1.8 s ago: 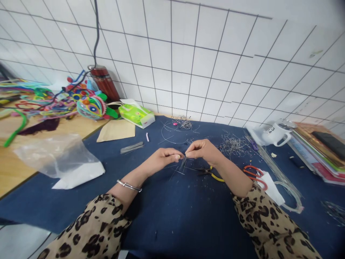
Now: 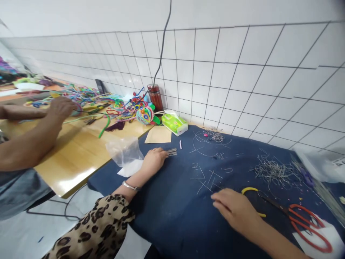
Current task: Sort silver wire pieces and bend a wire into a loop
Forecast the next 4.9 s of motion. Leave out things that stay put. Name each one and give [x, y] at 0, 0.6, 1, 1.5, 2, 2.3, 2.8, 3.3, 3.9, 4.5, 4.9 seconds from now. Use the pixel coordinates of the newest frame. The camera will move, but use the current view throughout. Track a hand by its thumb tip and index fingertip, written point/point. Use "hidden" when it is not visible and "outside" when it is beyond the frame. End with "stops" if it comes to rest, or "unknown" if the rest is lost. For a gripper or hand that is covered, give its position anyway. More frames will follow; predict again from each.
left hand: [168, 155]/[169, 155] [168, 154]/[169, 154] [169, 154]/[170, 148] [173, 157]/[174, 155] [204, 174]/[205, 173] [203, 173]/[199, 174] [203, 178]/[198, 177] [201, 174]/[198, 175] [206, 182]/[204, 179] [201, 177]/[199, 180] [199, 176]/[199, 179]
right hand: [217, 202]/[212, 200] [214, 208]/[207, 210] [215, 208]/[208, 209] [217, 213]/[212, 214] [223, 190]/[222, 185] [219, 187]/[221, 190] [218, 176]/[220, 176] [219, 176]/[220, 177] [226, 175]/[227, 177] [221, 175]/[221, 178] [210, 176]/[207, 174]

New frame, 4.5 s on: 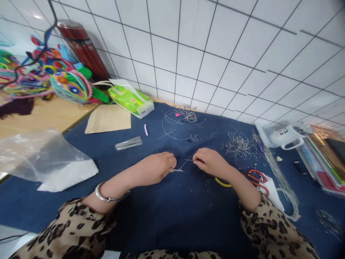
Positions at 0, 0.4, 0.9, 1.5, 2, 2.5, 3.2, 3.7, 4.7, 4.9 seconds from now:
small bunch of short silver wire pieces: [181, 167] [178, 166] [178, 160] [182, 159] [184, 158] [184, 164] [182, 168] [184, 164] [187, 162] [188, 163]
left hand: [174, 168]/[173, 171] [172, 168]/[172, 170] [172, 162]/[173, 164] [178, 161]/[179, 164] [180, 161]/[180, 165] [184, 165]/[181, 167] [184, 168]/[183, 165] [188, 169]/[186, 163] [187, 169]/[188, 165] [187, 169]/[190, 165]
right hand: [196, 162]/[196, 164] [185, 164]/[181, 162] [190, 155]/[189, 158] [186, 160]/[187, 156] [183, 163]/[182, 162] [186, 165]/[184, 165] [185, 167]/[183, 167] [187, 163]/[185, 163] [180, 176]/[181, 153] [179, 176]/[180, 154]

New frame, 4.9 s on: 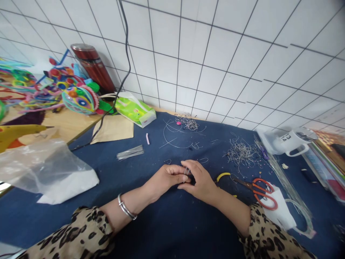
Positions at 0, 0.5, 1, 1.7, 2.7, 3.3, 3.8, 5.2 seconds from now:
small bunch of short silver wire pieces: [189, 172] [189, 171] [191, 170] [188, 173] [127, 129] [123, 132] [120, 134] [120, 134]
left hand: [188, 179]/[191, 175] [186, 174]/[189, 176] [187, 175]/[187, 177] [187, 176]/[186, 179] [125, 131]/[126, 133] [136, 133]/[137, 132] [184, 172]/[186, 172] [178, 170]/[179, 174]
right hand: [180, 186]/[181, 163] [186, 178]/[182, 165] [191, 169]/[189, 170] [191, 168]/[189, 168] [192, 166]/[187, 162] [194, 169]/[192, 160] [191, 170]/[189, 159] [189, 169]/[187, 158]

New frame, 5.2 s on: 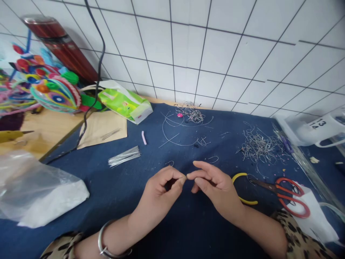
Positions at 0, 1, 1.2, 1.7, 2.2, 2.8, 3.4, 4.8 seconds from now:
curved silver wire: [166, 138] [166, 138] [166, 138] [191, 145] [182, 141] [164, 133] [197, 175] [212, 196]
left hand: [183, 180]/[185, 185] [183, 183]/[184, 184] [183, 177]/[184, 178] [181, 148]/[182, 150] unknown
right hand: [198, 179]/[194, 163] [196, 181]/[191, 167] [196, 186]/[191, 170] [192, 199]/[184, 189] [193, 201]/[184, 193] [194, 198]/[185, 190] [219, 162]/[209, 160] [194, 130]/[191, 128]

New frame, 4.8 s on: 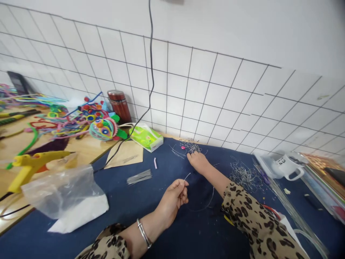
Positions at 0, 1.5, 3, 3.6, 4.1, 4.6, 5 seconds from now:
curved silver wire: [205, 208] [184, 176] [183, 177] [188, 210] [191, 181] [196, 208] [199, 211]
second curved silver wire: [178, 154] [176, 152] [178, 151] [202, 178] [194, 180] [197, 194] [199, 199]
long thin arched silver wire: hidden hidden hidden [213, 178] [214, 177] [201, 173] [212, 165]
left hand: [185, 181]/[187, 185] [182, 181]/[185, 186] [182, 182]/[185, 187] [182, 182]/[185, 186] [188, 188]/[191, 190] [182, 183]/[183, 185] [185, 185]/[188, 185]
right hand: [193, 159]/[190, 158] [182, 156]/[183, 157] [184, 155]/[183, 156] [197, 197]/[197, 198] [195, 206]/[192, 206] [216, 180]/[214, 175] [230, 175]/[228, 175]

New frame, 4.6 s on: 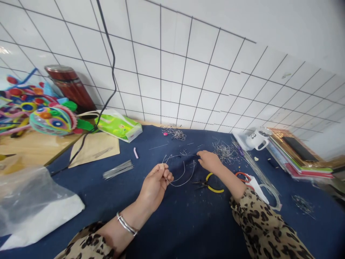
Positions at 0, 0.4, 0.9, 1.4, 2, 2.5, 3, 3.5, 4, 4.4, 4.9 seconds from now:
curved silver wire: [182, 185] [184, 187] [185, 185] [188, 189] [186, 186] [184, 173] [188, 185] [190, 181] [190, 180] [189, 183] [185, 180]
second curved silver wire: [183, 173] [185, 177] [183, 179] [189, 184] [185, 168] [185, 166] [189, 183] [192, 178] [193, 178] [192, 180] [190, 179]
long thin arched silver wire: [186, 155] [196, 146] [208, 147] hidden hidden hidden hidden hidden hidden hidden hidden
left hand: [166, 165]/[167, 168] [169, 167]/[173, 167] [167, 165]/[169, 167] [174, 170]/[176, 170] [170, 167]/[171, 170] [165, 168]/[168, 171] [177, 173]/[182, 174] [173, 170]/[175, 170] [175, 168]/[179, 172] [176, 168]/[179, 168] [174, 168]/[173, 162]
right hand: [200, 159]/[198, 155] [213, 152]/[211, 153] [227, 157]/[224, 157] unknown

